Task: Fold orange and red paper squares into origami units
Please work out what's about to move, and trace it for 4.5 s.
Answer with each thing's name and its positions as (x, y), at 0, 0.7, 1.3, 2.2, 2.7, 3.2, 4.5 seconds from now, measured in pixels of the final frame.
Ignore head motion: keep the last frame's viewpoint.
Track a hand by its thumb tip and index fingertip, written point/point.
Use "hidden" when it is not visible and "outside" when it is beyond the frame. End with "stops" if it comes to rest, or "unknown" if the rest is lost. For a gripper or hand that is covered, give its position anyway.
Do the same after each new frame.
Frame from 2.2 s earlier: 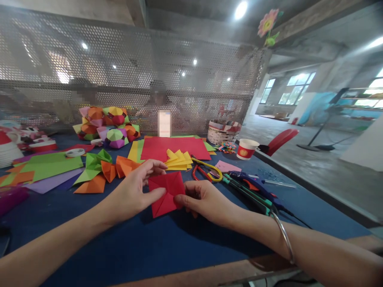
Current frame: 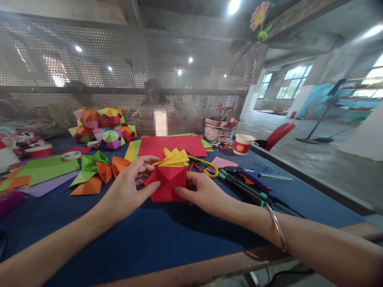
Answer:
red folded origami paper: (168, 183) (163, 190) (159, 197) (170, 179) stops
left hand: (165, 180)/(159, 163) (170, 180)/(163, 186) (170, 174)/(167, 180) unknown
right hand: (172, 191)/(167, 190) (170, 202)/(168, 203) (169, 212)/(165, 212) (173, 188)/(172, 192) (171, 189)/(177, 189) (168, 191)/(178, 188) (171, 190)/(177, 188)

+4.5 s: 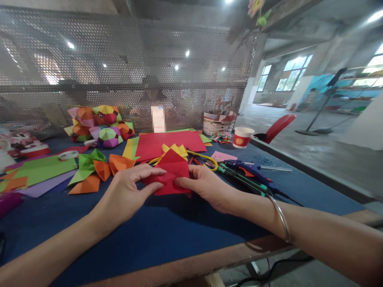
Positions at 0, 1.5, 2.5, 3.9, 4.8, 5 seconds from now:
red folded origami paper: (170, 172) (172, 175) (172, 176) (171, 187) (170, 184) (174, 183)
left hand: (164, 181)/(166, 173) (164, 180)/(170, 177) (161, 176)/(167, 181) (162, 180)/(160, 183) (164, 181)/(166, 183) (165, 187)/(165, 190)
right hand: (169, 185)/(175, 184) (165, 185)/(178, 188) (168, 179)/(180, 190) (173, 195)/(178, 202) (175, 187)/(174, 190) (177, 181)/(175, 180)

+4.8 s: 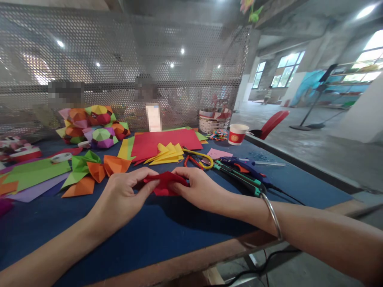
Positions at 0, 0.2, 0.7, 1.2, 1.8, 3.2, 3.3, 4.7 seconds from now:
red folded origami paper: (165, 183) (169, 182) (159, 173) (158, 187) (160, 187) (160, 182) (159, 183) (155, 190)
left hand: (158, 180)/(161, 182) (160, 186)/(161, 189) (171, 185)/(164, 187) (158, 180)/(160, 173) (162, 182)/(161, 171) unknown
right hand: (171, 186)/(170, 189) (172, 180)/(170, 179) (167, 180)/(169, 185) (169, 184)/(167, 187) (170, 181)/(166, 179) (169, 172)/(173, 179) (170, 172)/(175, 178) (166, 192)/(171, 191)

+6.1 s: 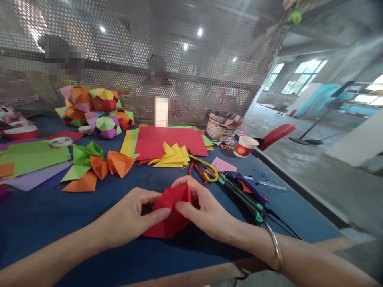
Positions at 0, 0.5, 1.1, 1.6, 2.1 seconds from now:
red folded origami paper: (171, 211) (168, 186) (166, 203) (152, 214) (156, 214)
left hand: (174, 216)/(177, 219) (160, 186)/(160, 193) (142, 207)/(168, 208) (124, 237)/(147, 233) (146, 210)/(145, 214)
right hand: (170, 209)/(173, 191) (177, 182)/(182, 187) (186, 193)/(172, 202) (169, 229)/(168, 235) (170, 207)/(178, 218)

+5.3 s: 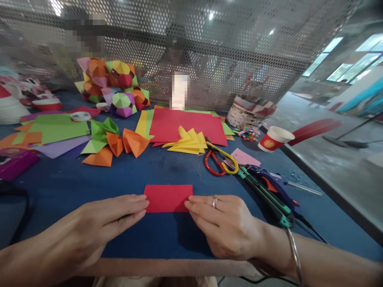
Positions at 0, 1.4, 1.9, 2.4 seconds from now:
red folded origami paper: (168, 199) (169, 199) (186, 199) (170, 206)
right hand: (202, 220)/(188, 221) (192, 192)/(192, 182) (188, 220)/(190, 213) (188, 220)/(190, 223)

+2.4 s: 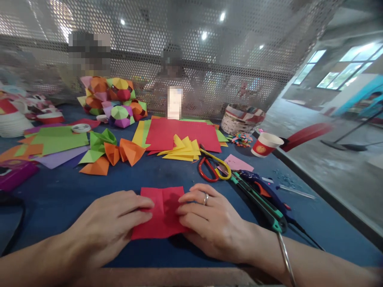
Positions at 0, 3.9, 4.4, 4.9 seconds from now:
red folded origami paper: (162, 212) (164, 205) stops
right hand: (178, 226)/(181, 230) (186, 222)/(188, 240) (190, 231)/(192, 241) (180, 203)/(181, 195)

